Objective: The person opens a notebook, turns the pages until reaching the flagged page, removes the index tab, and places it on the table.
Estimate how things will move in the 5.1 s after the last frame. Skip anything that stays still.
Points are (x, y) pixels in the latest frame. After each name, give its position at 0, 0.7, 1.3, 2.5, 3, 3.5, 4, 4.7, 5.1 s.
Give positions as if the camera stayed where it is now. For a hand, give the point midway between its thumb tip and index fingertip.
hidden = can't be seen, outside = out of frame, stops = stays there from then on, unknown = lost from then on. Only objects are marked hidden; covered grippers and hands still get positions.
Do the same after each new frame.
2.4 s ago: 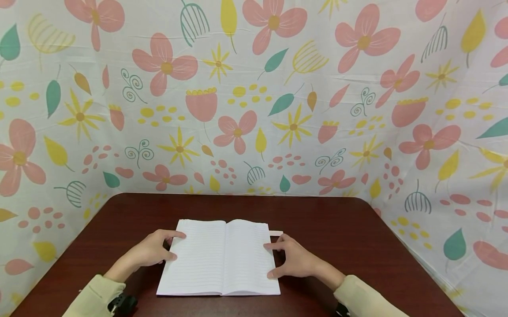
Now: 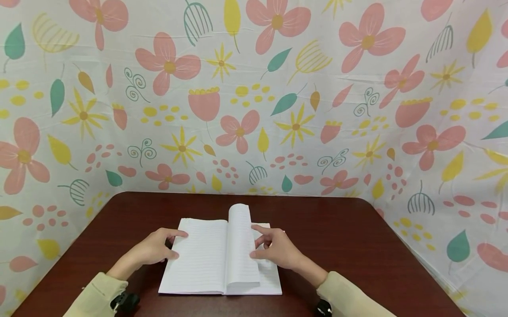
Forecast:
right hand: (258, 241) (246, 241) (235, 244) (227, 249) (226, 252) (227, 254) (247, 257) (276, 257) (278, 260)

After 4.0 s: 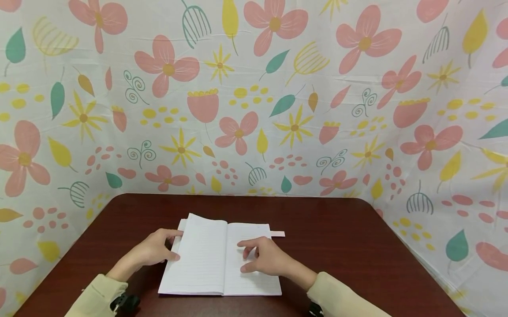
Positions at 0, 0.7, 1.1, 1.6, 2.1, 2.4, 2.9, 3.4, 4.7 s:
right hand: (247, 258) (276, 258) (277, 260) (276, 262) (272, 261) (269, 260) (264, 257) (258, 253) (238, 246)

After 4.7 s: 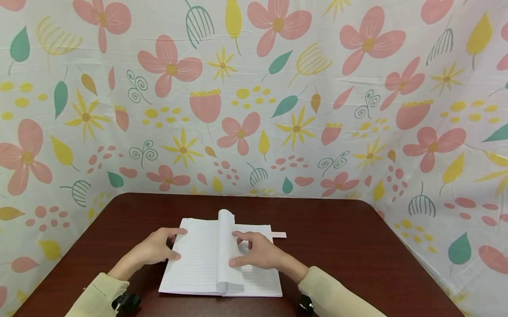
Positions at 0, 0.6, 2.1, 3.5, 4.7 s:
right hand: (239, 247) (236, 244) (228, 242) (222, 257) (253, 255)

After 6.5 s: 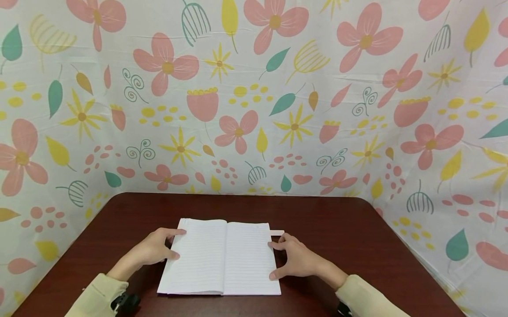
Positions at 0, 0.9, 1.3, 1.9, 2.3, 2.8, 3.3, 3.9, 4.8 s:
right hand: (277, 259) (269, 258) (266, 257) (256, 245) (252, 246) (248, 238) (241, 241) (235, 242) (227, 251)

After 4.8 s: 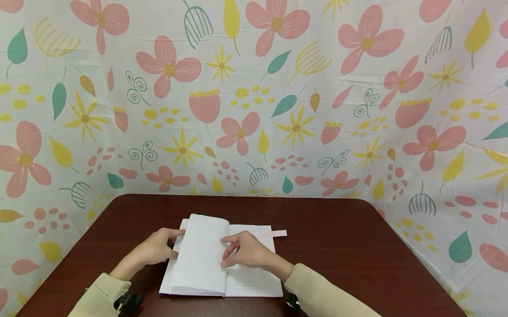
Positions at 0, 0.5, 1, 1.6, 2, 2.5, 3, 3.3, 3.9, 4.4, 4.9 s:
left hand: (192, 245) (191, 245) (191, 246) (191, 244) (194, 242) (231, 247) (243, 256) (239, 260) stops
right hand: (228, 252) (228, 255) (228, 257) (229, 257) (235, 251) (273, 234) (281, 233) stops

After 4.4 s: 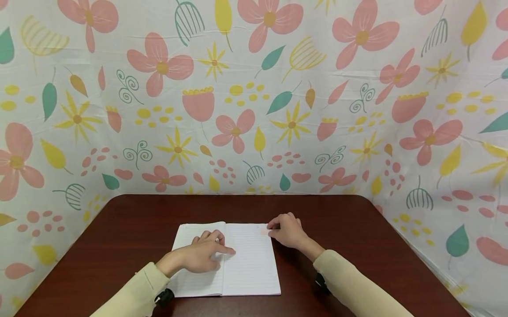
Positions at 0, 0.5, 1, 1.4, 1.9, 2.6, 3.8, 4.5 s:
pale pink index tab: (266, 232) (265, 231) (266, 231) (274, 231) (296, 228) (298, 228) (297, 230) (302, 230)
right hand: (276, 232) (276, 232) (277, 232) (283, 229) (305, 227) (306, 229) (300, 229) (309, 236)

